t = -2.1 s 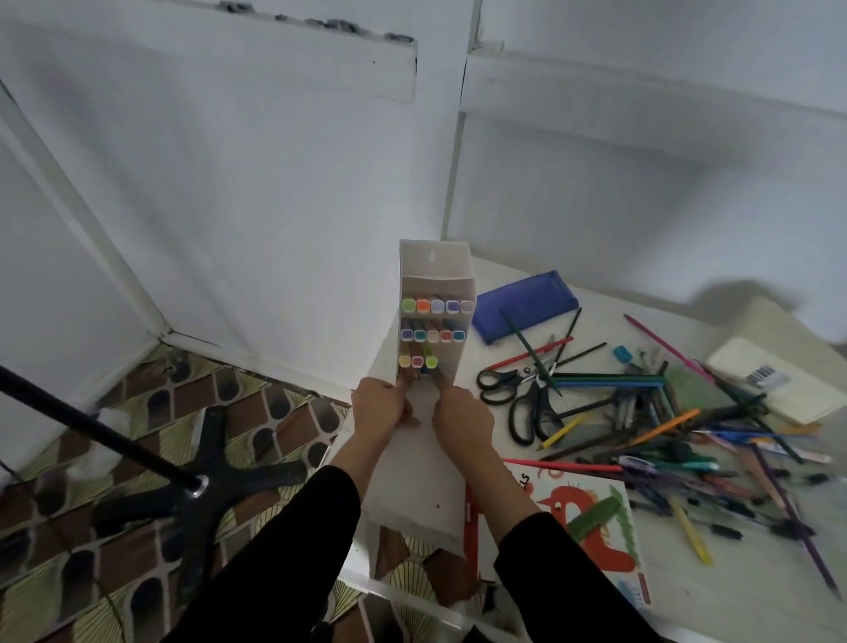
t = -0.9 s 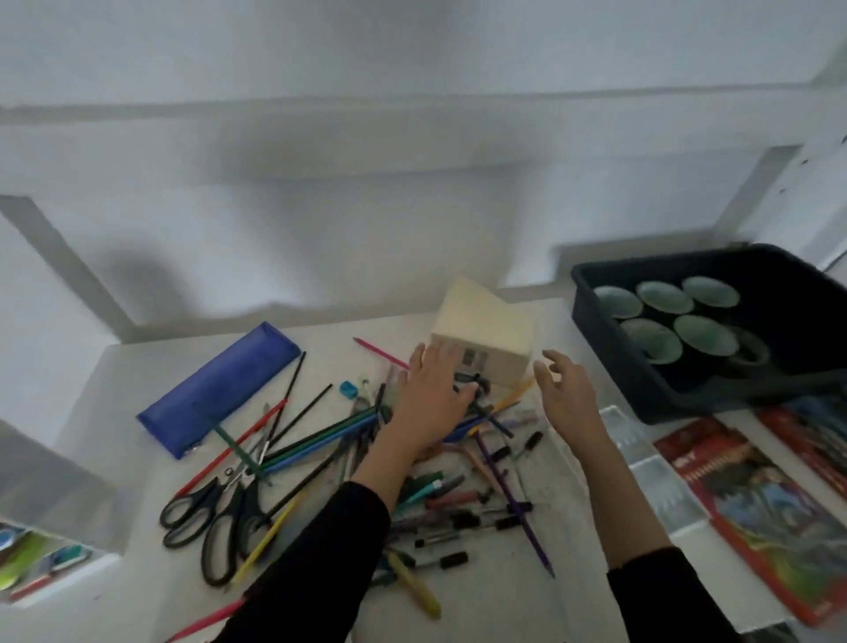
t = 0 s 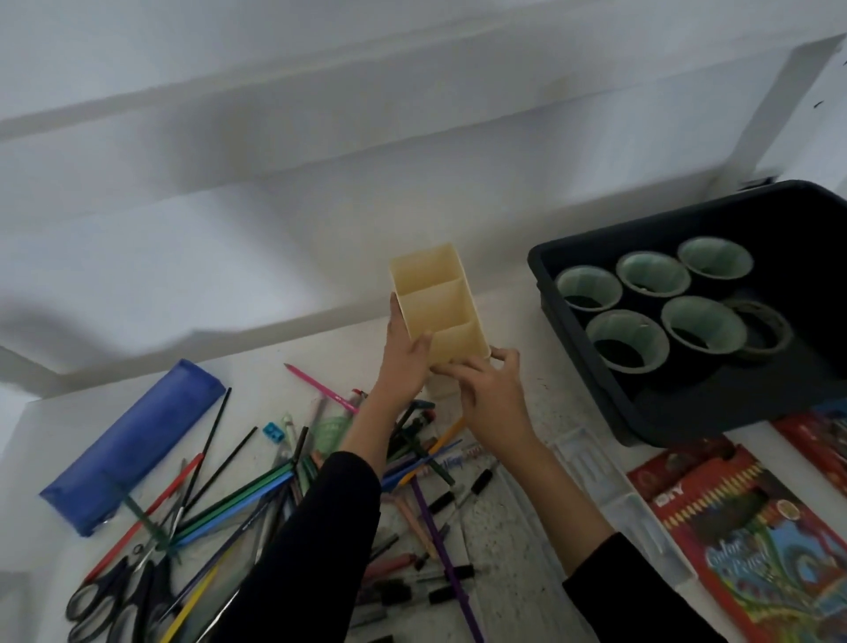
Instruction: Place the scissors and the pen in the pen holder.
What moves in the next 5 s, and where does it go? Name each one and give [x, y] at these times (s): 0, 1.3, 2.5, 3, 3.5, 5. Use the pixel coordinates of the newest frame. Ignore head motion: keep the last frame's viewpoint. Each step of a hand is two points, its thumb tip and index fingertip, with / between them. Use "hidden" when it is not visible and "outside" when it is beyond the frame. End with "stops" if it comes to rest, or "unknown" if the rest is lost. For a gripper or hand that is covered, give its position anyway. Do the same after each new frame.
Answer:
cream tiered pen holder: [438, 308] [431, 344] stops
small black-handled scissors: [106, 590] [117, 577] outside [127, 468] [380, 287] [407, 281]
large black-handled scissors: [146, 603] [140, 610] [78, 596] [294, 421] [473, 258] [401, 267]
short black paintbrush: [222, 468] [222, 468] [222, 468] [222, 468] [222, 468] [202, 464]
left hand: [431, 331]/[399, 290] [97, 615]/[92, 567] outside [116, 491]/[95, 448] [379, 298]/[368, 258] [168, 492]/[164, 481]
right hand: [468, 380]/[439, 365] [108, 642]/[116, 586] [21, 618]/[17, 580] [322, 405]/[279, 414] [497, 205]/[475, 226] [217, 475]/[216, 469]

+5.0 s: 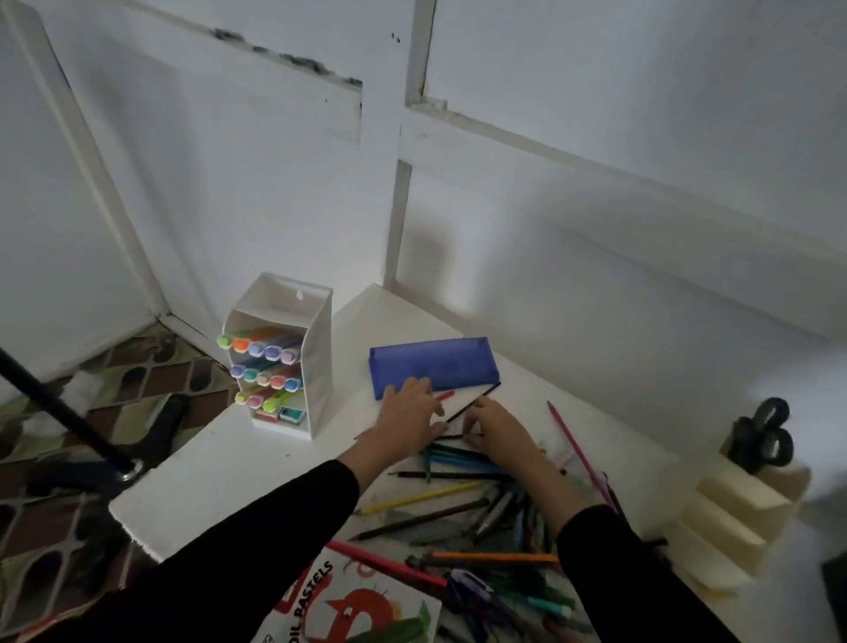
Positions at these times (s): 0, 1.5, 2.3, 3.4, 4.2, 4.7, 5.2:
short black paintbrush: [453, 416] [832, 415] hidden hidden hidden hidden hidden
long black paintbrush: [479, 398] outside [836, 494] stops
white marker with blue cap: [672, 617] [672, 617] [672, 617] [679, 614] [747, 619] [747, 595] [808, 520]
dark marker with red cap: [616, 550] [616, 550] [616, 550] [616, 550] [616, 550] [621, 569] [665, 474]
left hand: [447, 421]/[440, 409] [790, 386]/[780, 388] [846, 416]/outside [622, 555]/[615, 542] [630, 568]/[622, 549] [629, 575]/[605, 562] [671, 454]/[663, 467]
right hand: [469, 437]/[469, 432] outside outside [701, 636]/[693, 618] [827, 642]/[794, 592] [827, 626]/[807, 587] [778, 533]/[765, 534]

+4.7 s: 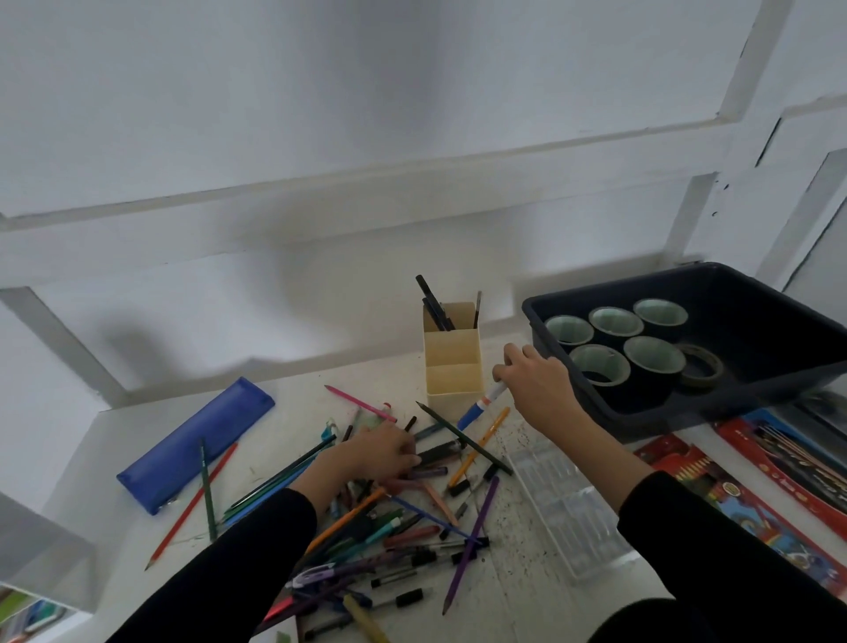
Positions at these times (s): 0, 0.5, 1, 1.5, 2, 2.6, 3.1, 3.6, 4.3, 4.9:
white marker with blue cap: [482, 404] [473, 334] [436, 341] [424, 341] stops
dark marker with red cap: [426, 456] [396, 374] [428, 350] stops
white marker with black cap: hidden hidden hidden [347, 479] [347, 479] [355, 424] [322, 409] [276, 426] [250, 427] [350, 379]
white marker with red cap: hidden hidden hidden hidden hidden hidden [373, 416] [349, 464] [351, 404] [430, 341]
pink colored pencil: [360, 403] [360, 403] [360, 403] [360, 403] [360, 403] [360, 403] [343, 413] [322, 461] stops
left hand: [420, 457]/[409, 463] [379, 360]/[380, 372] [418, 355]/[405, 331] [230, 504]/[244, 484] [283, 465]/[297, 454] [351, 409]/[347, 409] [323, 395]/[318, 398] [263, 391]/[261, 390] [218, 407]/[213, 406] [344, 412]/[360, 395]
right hand: [515, 385]/[498, 372] [461, 356]/[460, 362] [442, 343]/[439, 326] [393, 435]/[378, 433] [377, 431]/[367, 423] [381, 403]/[372, 394] [369, 416]/[369, 417] [337, 469]/[344, 465] [388, 380]/[373, 374] [410, 339]/[420, 364]

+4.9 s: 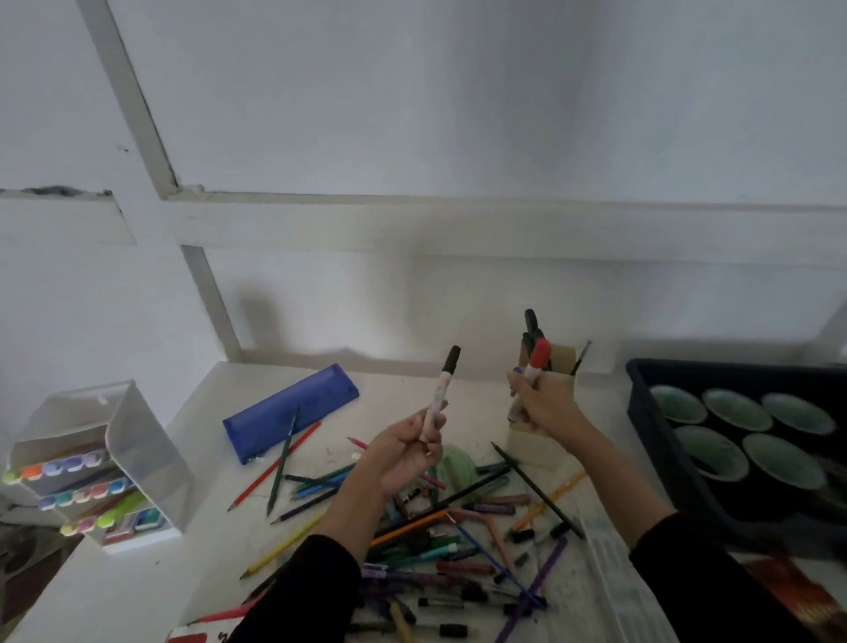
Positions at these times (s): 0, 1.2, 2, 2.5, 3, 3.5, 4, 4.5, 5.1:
white marker with black cap: [441, 392] [525, 377] stops
left hand: [430, 423]/[446, 411] [527, 377]/[511, 353] [319, 535]/[317, 504] [326, 536]/[330, 512] [327, 540]/[331, 510] [321, 537]/[327, 506] [316, 527]/[327, 495] [312, 529]/[325, 492] [300, 522]/[305, 498]
right hand: [509, 370]/[514, 398] [542, 389]/[535, 368] [473, 547]/[468, 522] [473, 553]/[465, 522] [476, 554]/[466, 520] [470, 538]/[461, 512] [371, 505]/[356, 502] [362, 495]/[358, 500] [349, 507]/[342, 494]

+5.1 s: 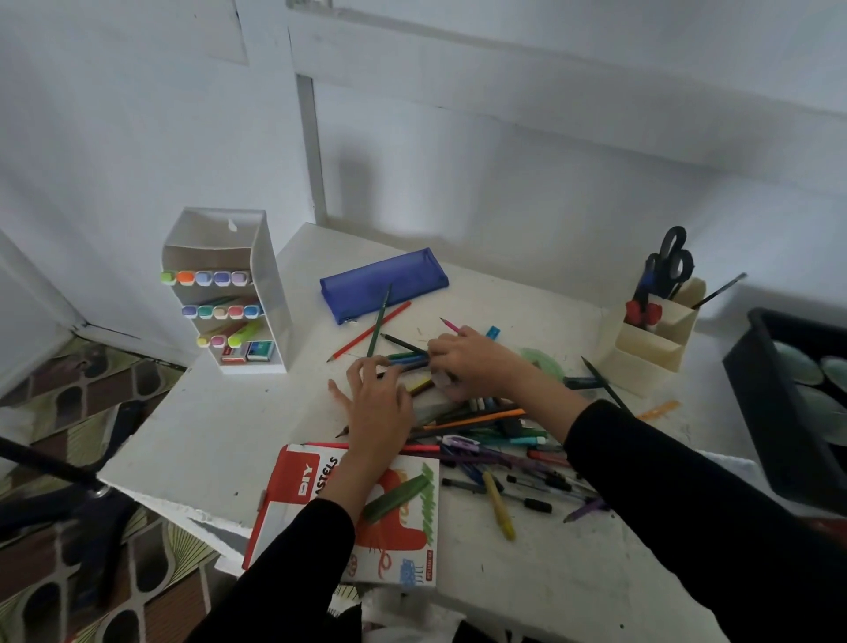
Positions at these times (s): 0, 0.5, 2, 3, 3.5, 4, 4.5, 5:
grey marker with pale cap: [441, 378] [525, 334] [664, 314] stops
clear pen with black cap: [498, 495] [498, 495] [498, 495] [464, 498] [466, 484] [481, 397] [623, 332] [615, 331]
clear pen with black cap: [545, 488] [545, 488] [545, 488] [508, 501] [508, 475] [609, 377] [666, 319] [619, 341]
left hand: [397, 386]/[401, 367] [413, 364]/[417, 361] [504, 511]/[507, 484] [468, 492]/[465, 485] [464, 485]/[465, 478] [467, 394]/[470, 385] [628, 324]/[621, 318] [497, 394]/[504, 378]
right hand: [444, 383]/[436, 371] [539, 326]/[548, 314] [547, 487]/[540, 475] [514, 507]/[502, 482] [518, 483]/[507, 468] [643, 353]/[649, 348] [680, 322]/[676, 311] [610, 428]/[604, 420]

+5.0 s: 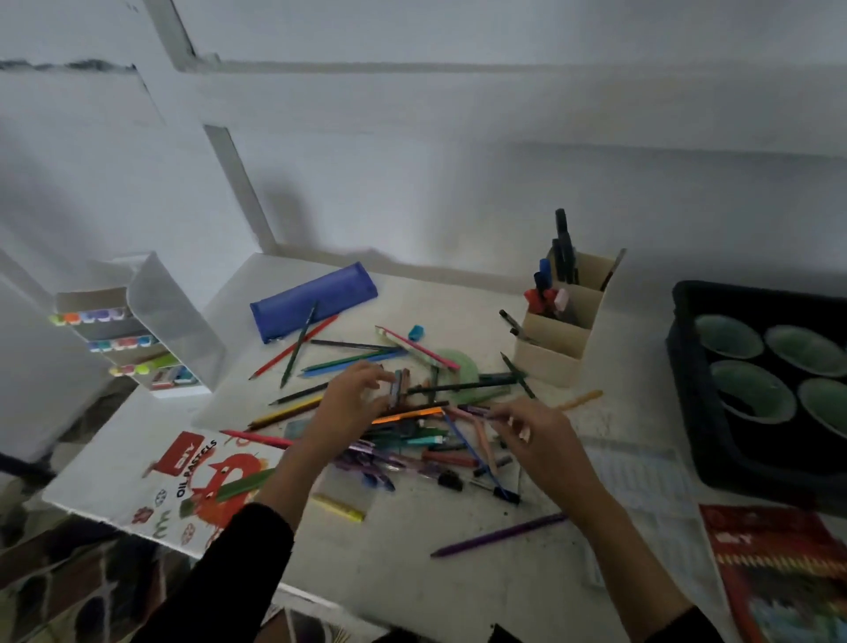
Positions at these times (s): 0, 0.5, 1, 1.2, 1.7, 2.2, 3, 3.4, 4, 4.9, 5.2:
clear pen with black cap: [430, 473] [430, 473] [431, 470] [428, 463] [437, 356] [526, 308] [523, 328] stops
clear pen with black cap: [492, 489] [484, 485] [476, 480] [475, 475] [534, 368] [562, 296] [529, 335] stops
clear pen with dark cap: hidden hidden hidden hidden hidden hidden [457, 420] [457, 403] [439, 381] [459, 365] [488, 379]
left hand: [389, 398]/[396, 381] [388, 476]/[401, 467] [395, 460]/[406, 449] [398, 453]/[407, 441] [415, 347]/[426, 344] [530, 310]/[534, 307] [460, 442]/[457, 434] [457, 434]/[456, 424] [429, 362]/[433, 368] [454, 356]/[461, 352] [475, 376]/[481, 376]
right hand: [494, 423]/[487, 415] [470, 472]/[467, 455] [478, 475]/[483, 459] [486, 471]/[485, 467] [529, 376]/[531, 366] [563, 315]/[559, 310] [516, 468]/[505, 452] [510, 457]/[502, 443] [544, 422]/[521, 412] [531, 423]/[522, 410] [543, 429]/[526, 408]

